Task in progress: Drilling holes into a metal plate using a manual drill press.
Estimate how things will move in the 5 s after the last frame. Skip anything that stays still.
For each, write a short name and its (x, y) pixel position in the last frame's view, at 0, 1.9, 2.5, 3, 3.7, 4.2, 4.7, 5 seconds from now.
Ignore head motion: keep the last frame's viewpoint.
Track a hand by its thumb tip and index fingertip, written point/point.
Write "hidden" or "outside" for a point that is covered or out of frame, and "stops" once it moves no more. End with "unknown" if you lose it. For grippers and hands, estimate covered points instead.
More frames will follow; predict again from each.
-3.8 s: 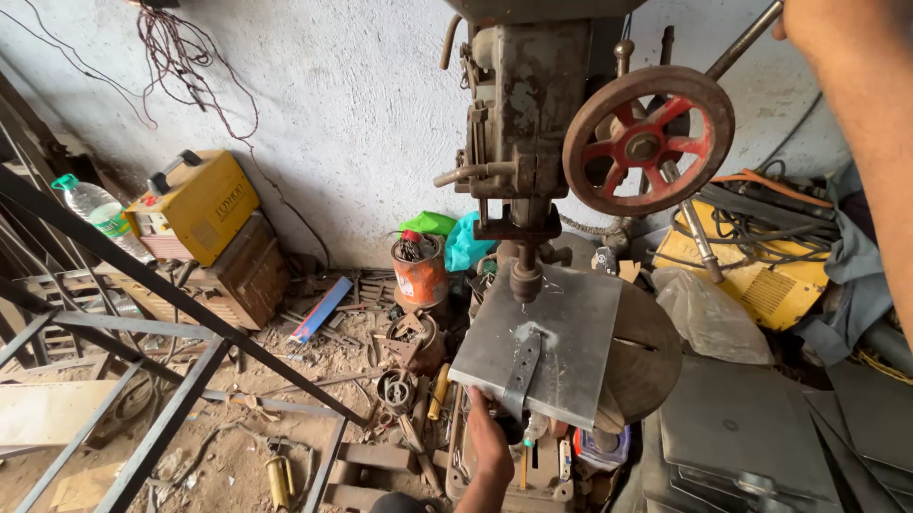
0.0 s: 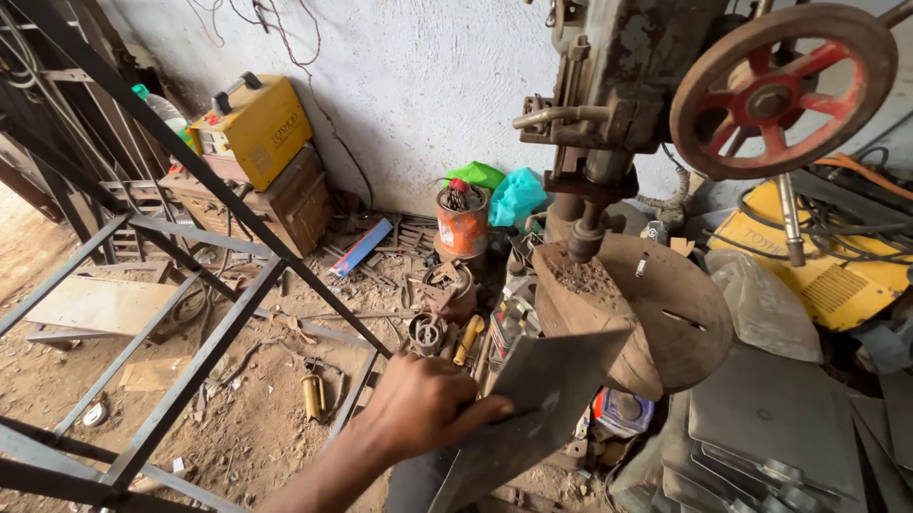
metal plate with bracket and collar: (535, 406) (612, 441) (629, 456) (658, 466) (665, 420) (682, 401) (700, 404) (689, 410)
drill press feed lever: (896, 14) outside (814, 6) outside stops
left hand: (504, 400)/(448, 410) (614, 451)/(530, 399) (612, 457)/(533, 409) (612, 487)/(558, 424) (561, 445)/(537, 406) (522, 402)/(515, 399) (532, 414)/(513, 439) (530, 412)/(506, 439)

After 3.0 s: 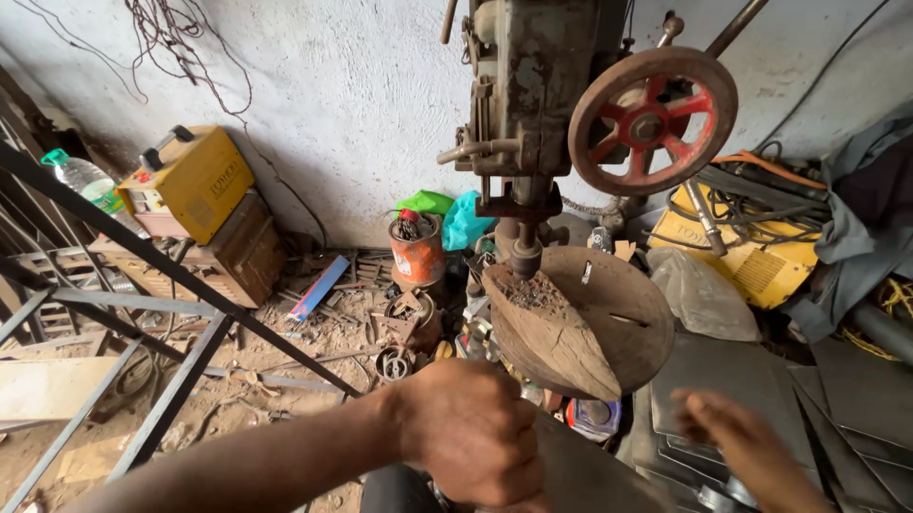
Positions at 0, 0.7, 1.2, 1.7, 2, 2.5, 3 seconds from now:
metal plate with bracket and collar: (585, 477) (613, 425) (624, 404) (639, 405) (634, 412) (622, 425) (663, 414)
left hand: (545, 506)/(492, 450) (498, 471)/(472, 435) (470, 430)/(465, 428) (480, 441)/(465, 470) (478, 440)/(458, 471) (480, 440)/(468, 470) (494, 420)/(487, 448)
right hand: (690, 399)/(674, 403) (693, 463)/(692, 448) (737, 465)/(739, 435) (752, 474)/(764, 441) (745, 478)/(751, 450) (730, 509)/(729, 496) (833, 464)/(826, 459)

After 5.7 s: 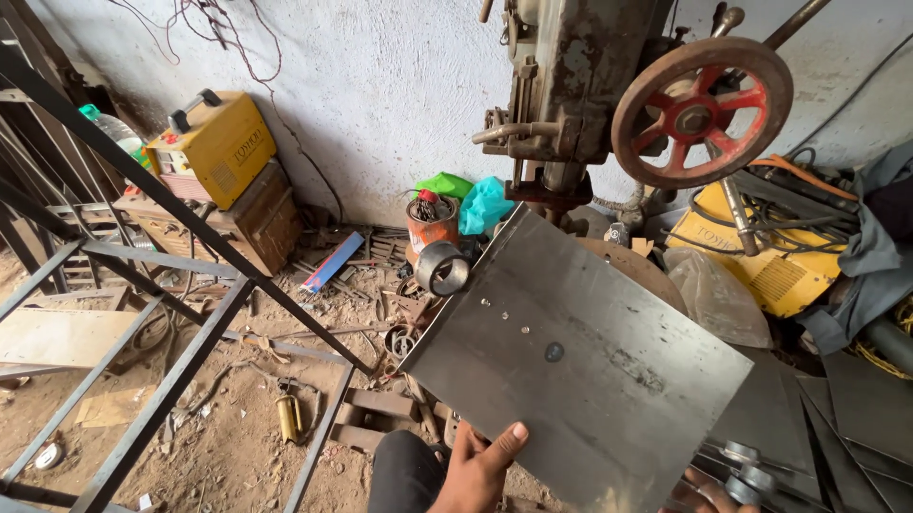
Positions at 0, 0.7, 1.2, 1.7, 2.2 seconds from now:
metal plate with bracket and collar: (578, 363) (571, 385) (597, 416) (607, 416) (594, 422)
left hand: (518, 425)/(506, 395) (486, 428)/(478, 401) (516, 417)/(523, 418) (532, 435)/(522, 438) (486, 419)/(509, 438)
right hand: (739, 492)/(706, 472) (769, 447)/(729, 413) (680, 479)/(674, 462) (687, 458)/(673, 465) (698, 459)/(707, 502)

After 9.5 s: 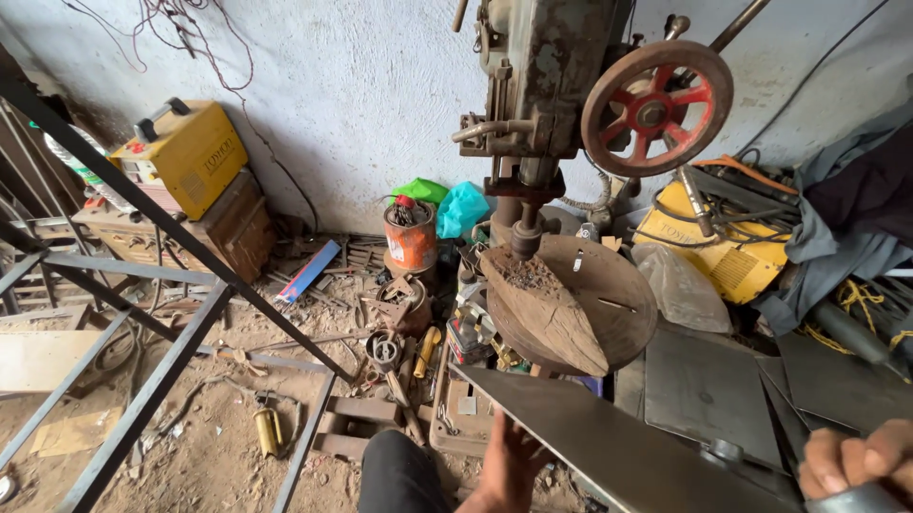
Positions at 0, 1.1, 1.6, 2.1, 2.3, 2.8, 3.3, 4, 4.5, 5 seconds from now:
metal plate with bracket and collar: (642, 456) (584, 391) (619, 414) (589, 383) (571, 359) (545, 329) (549, 298) (549, 289) (548, 294) (543, 298)
left hand: (495, 405)/(532, 405) (488, 347)/(468, 349) (513, 380)/(492, 368) (489, 431)/(511, 446) (489, 398)/(512, 412) (460, 349)/(469, 363) (460, 304)/(466, 328) (462, 287)/(465, 318) (460, 290)/(466, 319) (456, 295)/(465, 321)
right hand: (907, 461)/(873, 466) (711, 492)/(675, 465) unknown

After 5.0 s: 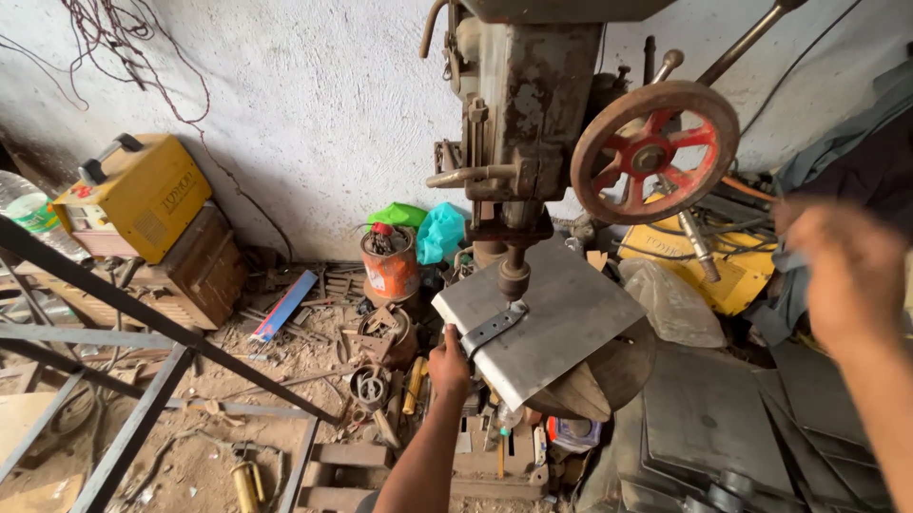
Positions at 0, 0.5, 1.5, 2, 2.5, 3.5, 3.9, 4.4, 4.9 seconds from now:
drill press feed lever: (742, 44) (733, 55) (749, 36) (735, 30) (641, 83) (736, 73) (740, 84) (744, 87) (745, 80)
right hand: (787, 223)/(781, 235) outside (697, 62)/outside (672, 73)/outside (655, 69)/outside outside/(810, 20) outside/(819, 9) (809, 51)/(808, 27) (786, 28)/(806, 12)

